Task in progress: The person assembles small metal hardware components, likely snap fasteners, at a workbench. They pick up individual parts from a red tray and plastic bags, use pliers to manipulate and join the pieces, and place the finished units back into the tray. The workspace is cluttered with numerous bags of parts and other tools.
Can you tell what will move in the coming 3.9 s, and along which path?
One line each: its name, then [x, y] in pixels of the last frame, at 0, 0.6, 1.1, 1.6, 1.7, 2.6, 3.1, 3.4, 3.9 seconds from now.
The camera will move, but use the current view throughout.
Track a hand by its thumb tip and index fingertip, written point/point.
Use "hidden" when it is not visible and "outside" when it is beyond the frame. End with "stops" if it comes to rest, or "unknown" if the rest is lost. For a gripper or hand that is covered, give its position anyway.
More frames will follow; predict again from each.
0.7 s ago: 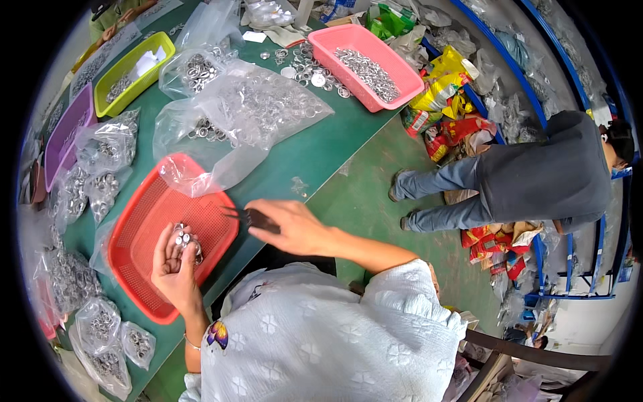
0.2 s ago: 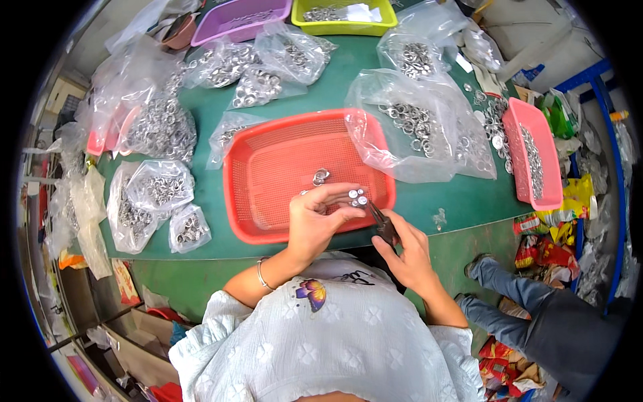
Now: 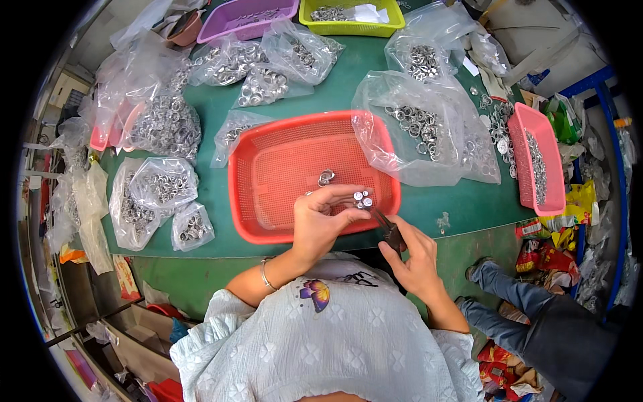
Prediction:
dark-handled pliers: [389, 228] [387, 237] [391, 240] [394, 239] [393, 239] [393, 228] [387, 223] [386, 220] [437, 209]
silver metal ring with round settings: [362, 197] [364, 205] [362, 206] [370, 210] [369, 211] [384, 224] [378, 219] [378, 216] [341, 181]
left hand: [361, 212]/[361, 187] [361, 215]/[360, 193] [357, 216]/[360, 193] [363, 223]/[370, 198] [365, 225]/[371, 203] [378, 235]/[387, 212] [373, 228]/[383, 209] [372, 226]/[381, 206] [344, 197]/[343, 174]
right hand: [382, 243]/[390, 218] [381, 252]/[387, 223] [385, 258]/[390, 228] [387, 252]/[394, 222] [388, 249]/[395, 220] [399, 225]/[398, 211] [395, 215]/[392, 204] [395, 210]/[392, 201] [430, 212]/[442, 192]

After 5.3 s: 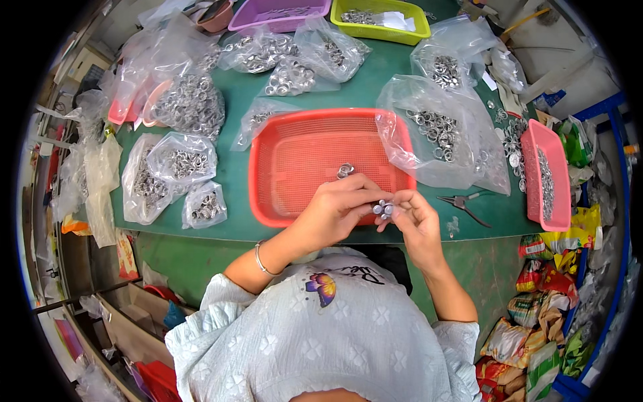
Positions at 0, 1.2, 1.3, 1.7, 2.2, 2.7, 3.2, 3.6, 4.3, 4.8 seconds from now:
silver metal ring with round settings: [380, 209] [375, 204] [379, 204] [376, 209] [374, 200] [371, 198] [369, 196] [366, 188] [349, 181] [355, 166]
silver metal ring with round settings: [388, 210] [384, 203] [388, 200] [384, 203] [383, 197] [380, 200] [378, 194] stops
left hand: [367, 213]/[389, 198] [364, 207]/[378, 193] [368, 206]/[380, 194] [364, 209]/[372, 200] [365, 205]/[372, 193] [361, 201]/[364, 192] [356, 195]/[364, 185] [360, 183]/[361, 174] [349, 183]/[360, 174] [349, 161]/[359, 159]
right hand: [392, 209]/[388, 202] [383, 206]/[382, 196] [385, 203]/[384, 193] [382, 206]/[382, 198] [381, 202]/[381, 194] [384, 192]/[376, 191] [383, 190]/[374, 184] [381, 193]/[380, 188] [386, 194]/[381, 181] [375, 203]/[376, 189]

